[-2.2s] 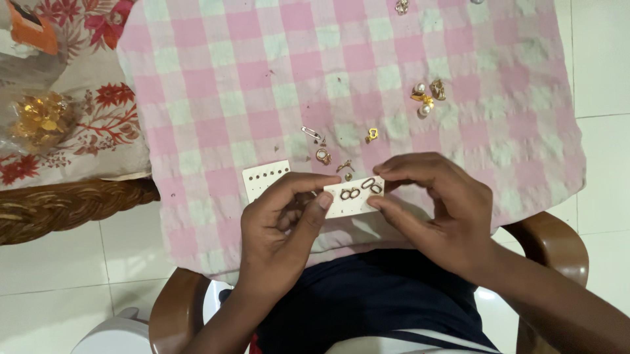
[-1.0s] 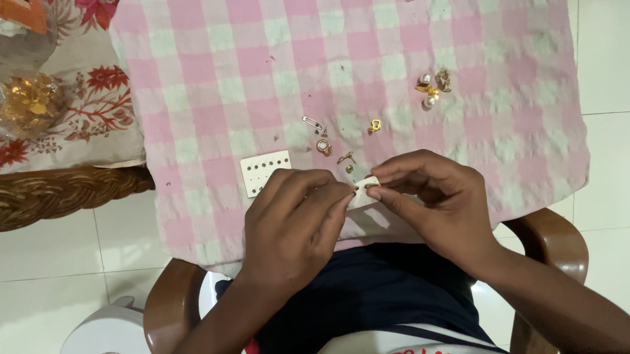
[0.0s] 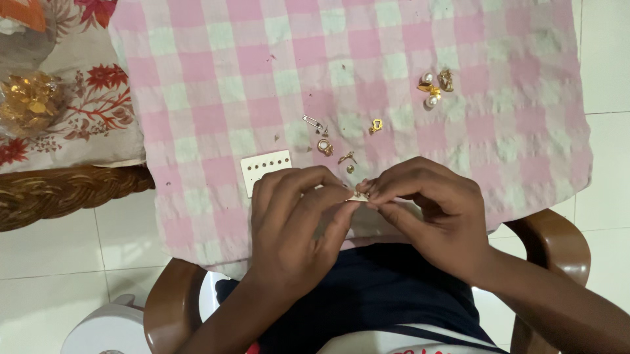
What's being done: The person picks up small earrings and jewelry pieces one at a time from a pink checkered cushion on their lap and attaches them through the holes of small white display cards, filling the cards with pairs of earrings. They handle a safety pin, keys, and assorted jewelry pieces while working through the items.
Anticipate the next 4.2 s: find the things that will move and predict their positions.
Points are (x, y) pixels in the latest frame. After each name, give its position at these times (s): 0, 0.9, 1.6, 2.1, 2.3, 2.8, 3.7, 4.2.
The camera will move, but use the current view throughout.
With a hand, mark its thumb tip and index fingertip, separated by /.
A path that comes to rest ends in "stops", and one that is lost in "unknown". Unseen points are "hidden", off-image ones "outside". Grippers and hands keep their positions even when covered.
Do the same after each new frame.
white display card with oval hoop earrings: (355, 197) (351, 197) (354, 197) (354, 187) (350, 190) (348, 190) (353, 187) (352, 184)
left hand: (353, 203)/(344, 191) (353, 212)/(337, 201) (353, 206)/(332, 197) (338, 191)/(320, 163) (329, 186)/(314, 162) (320, 180)/(307, 161) (339, 190)/(325, 168) (327, 183)/(321, 168)
right hand: (380, 205)/(373, 196) (376, 229)/(382, 220) (379, 223)/(384, 215) (382, 192)/(374, 171) (380, 189)/(373, 171) (385, 182)/(371, 170) (380, 184)/(369, 169) (380, 180)/(370, 166)

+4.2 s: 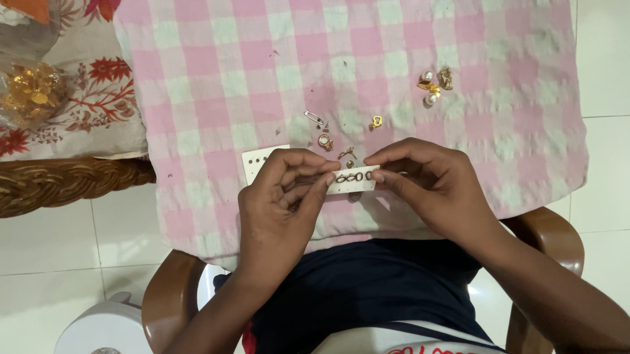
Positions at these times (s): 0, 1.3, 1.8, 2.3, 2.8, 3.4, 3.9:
white display card with oval hoop earrings: (352, 180) (355, 173) (355, 182) (390, 145) (387, 148) (385, 141) (385, 141)
left hand: (328, 178)/(322, 163) (337, 187)/(334, 179) (342, 197)/(333, 198) (346, 192)/(326, 179) (293, 157)/(280, 153) (317, 173)/(317, 143) (326, 170)/(333, 154)
right hand: (380, 176)/(370, 162) (393, 184)/(382, 173) (400, 187)/(381, 187) (420, 147)/(412, 134) (412, 148)/(406, 133) (484, 113)/(493, 84) (458, 95)/(482, 22)

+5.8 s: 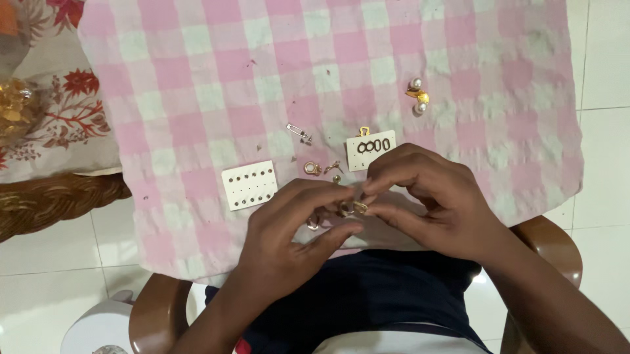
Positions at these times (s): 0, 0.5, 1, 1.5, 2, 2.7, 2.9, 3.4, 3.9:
small dark gold earring: (359, 207) (353, 214) (355, 220) (364, 238) (370, 251) (345, 225) (347, 211) (399, 188) (417, 163)
left hand: (356, 227)/(350, 193) (350, 221)/(345, 199) (348, 225)/(346, 206) (351, 241)/(354, 232) (357, 252)/(362, 245) (333, 229)/(332, 216) (336, 223)/(335, 208) (381, 202)/(387, 187) (382, 156)/(385, 137)
right hand: (376, 211)/(370, 187) (370, 228)/(369, 195) (358, 232)/(360, 213) (368, 242)/(369, 226) (382, 249)/(376, 239) (371, 202)/(374, 185) (371, 208)/(371, 194) (403, 194)/(394, 183) (420, 173)/(429, 171)

